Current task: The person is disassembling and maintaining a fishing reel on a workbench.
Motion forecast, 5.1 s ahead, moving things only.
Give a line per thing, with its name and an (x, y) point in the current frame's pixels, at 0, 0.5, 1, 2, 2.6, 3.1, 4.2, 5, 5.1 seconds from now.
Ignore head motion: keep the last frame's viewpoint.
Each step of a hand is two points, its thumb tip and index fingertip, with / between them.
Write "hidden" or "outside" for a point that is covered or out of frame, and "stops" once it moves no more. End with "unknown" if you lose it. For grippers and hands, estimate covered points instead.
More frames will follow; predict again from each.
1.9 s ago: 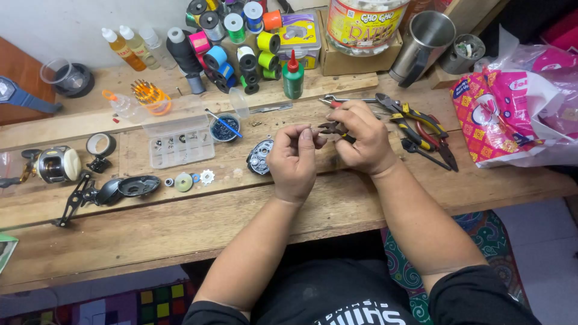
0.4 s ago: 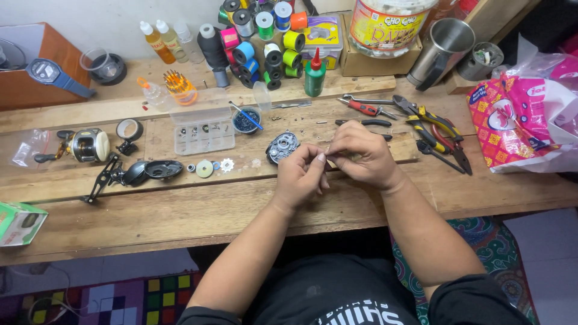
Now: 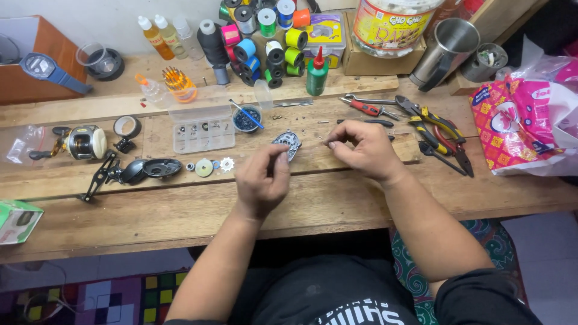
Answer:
black and silver fishing reel frame: (287, 145) (276, 152) (278, 150) (288, 151) (294, 153) (295, 153) (297, 151) stops
tiny metal wire spring: (324, 144) (307, 145) (306, 147) (303, 148) (303, 145) (303, 146) (299, 148) stops
left hand: (283, 155)/(290, 150) (290, 164)/(280, 139) (294, 161)/(286, 134) (287, 158)/(291, 139) (284, 153)/(285, 141) (285, 156)/(284, 139) (286, 146)/(280, 140) (283, 146)/(276, 135) (284, 146)/(276, 135)
right hand: (332, 144)/(331, 142) (310, 145)/(305, 141) (309, 148)/(305, 143) (309, 146)/(302, 144) (306, 145)/(303, 144) stops

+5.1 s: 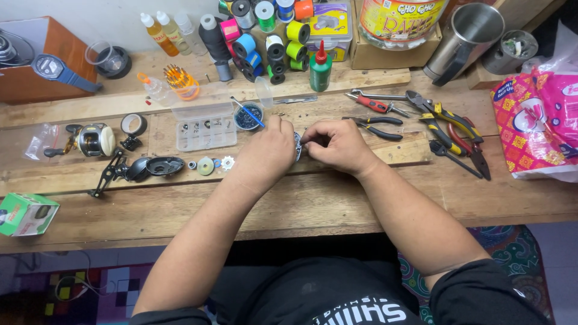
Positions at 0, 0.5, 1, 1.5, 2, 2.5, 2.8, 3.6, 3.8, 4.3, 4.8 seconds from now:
left hand: (289, 143)/(281, 133) (292, 144)/(283, 135) (288, 144)/(284, 138) (283, 141)/(281, 134) (290, 147)/(287, 136) (298, 145)/(296, 137) (298, 142)/(293, 140) (283, 150)/(284, 141) (281, 153)/(285, 141) (281, 154)/(294, 136) (284, 150)/(283, 139)
right hand: (307, 145)/(302, 141) (308, 144)/(302, 139) (308, 144)/(301, 140) (306, 138)/(302, 138) (308, 139)/(305, 136) (311, 140)/(310, 130) (307, 142)/(305, 133) (310, 142)/(309, 142) stops

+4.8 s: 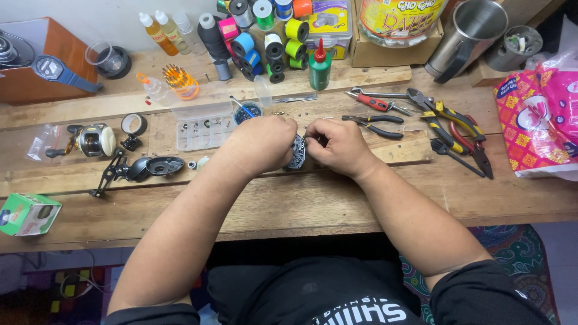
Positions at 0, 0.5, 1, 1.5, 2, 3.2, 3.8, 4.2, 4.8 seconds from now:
black and silver fishing reel frame: (297, 153) (299, 154) (298, 157) (300, 158) hidden (293, 146) stops
left hand: (284, 147)/(283, 136) (285, 148)/(285, 139) (286, 152)/(285, 141) (289, 156)/(291, 143) (284, 154)/(286, 140) (280, 149)/(280, 143) (288, 153)/(281, 149) stops

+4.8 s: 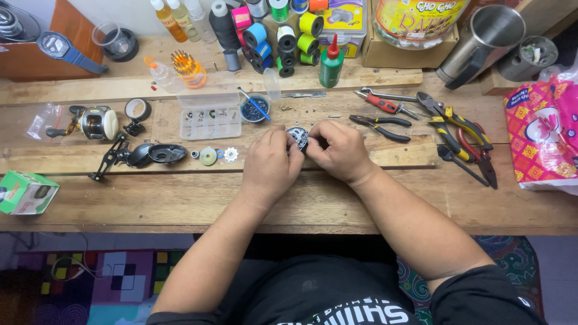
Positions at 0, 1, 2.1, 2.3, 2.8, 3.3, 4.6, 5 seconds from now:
black and silver fishing reel frame: (297, 139) (298, 135) (298, 141) (298, 142) (302, 154) (301, 156) (302, 151) (306, 150)
left hand: (294, 148)/(288, 145) (295, 140)/(291, 140) (302, 140)/(303, 125) (304, 141)/(302, 129) (300, 134)/(300, 134) stops
right hand: (307, 137)/(312, 140) (309, 129)/(310, 131) (312, 126)/(310, 126) (311, 129)/(310, 128) (307, 132)/(307, 133) (306, 135)/(307, 136) (305, 153)/(309, 132) (310, 146)/(311, 128)

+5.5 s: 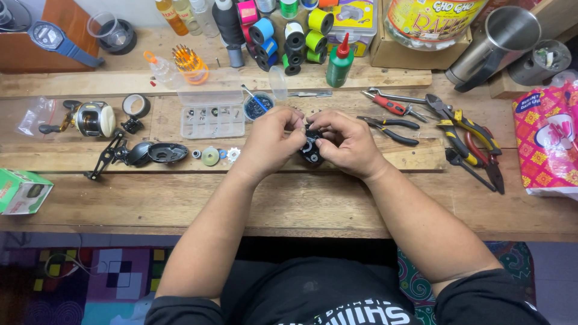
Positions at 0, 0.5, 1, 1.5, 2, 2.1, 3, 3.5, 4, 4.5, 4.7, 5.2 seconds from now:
left hand: (305, 132)/(300, 133) (305, 141)/(299, 138) (307, 143)/(301, 141) (307, 143)/(303, 141) (306, 143)/(306, 142) (305, 144)/(305, 142) (304, 148)/(302, 144) stops
right hand: (314, 140)/(312, 128) (316, 140)/(314, 129) (316, 141)/(308, 138) (317, 141)/(309, 141) (319, 140)/(311, 140) (318, 140)/(311, 140) (315, 142)/(310, 139) (314, 142)/(310, 138) (315, 139)/(306, 137) (316, 145)/(305, 148) stops

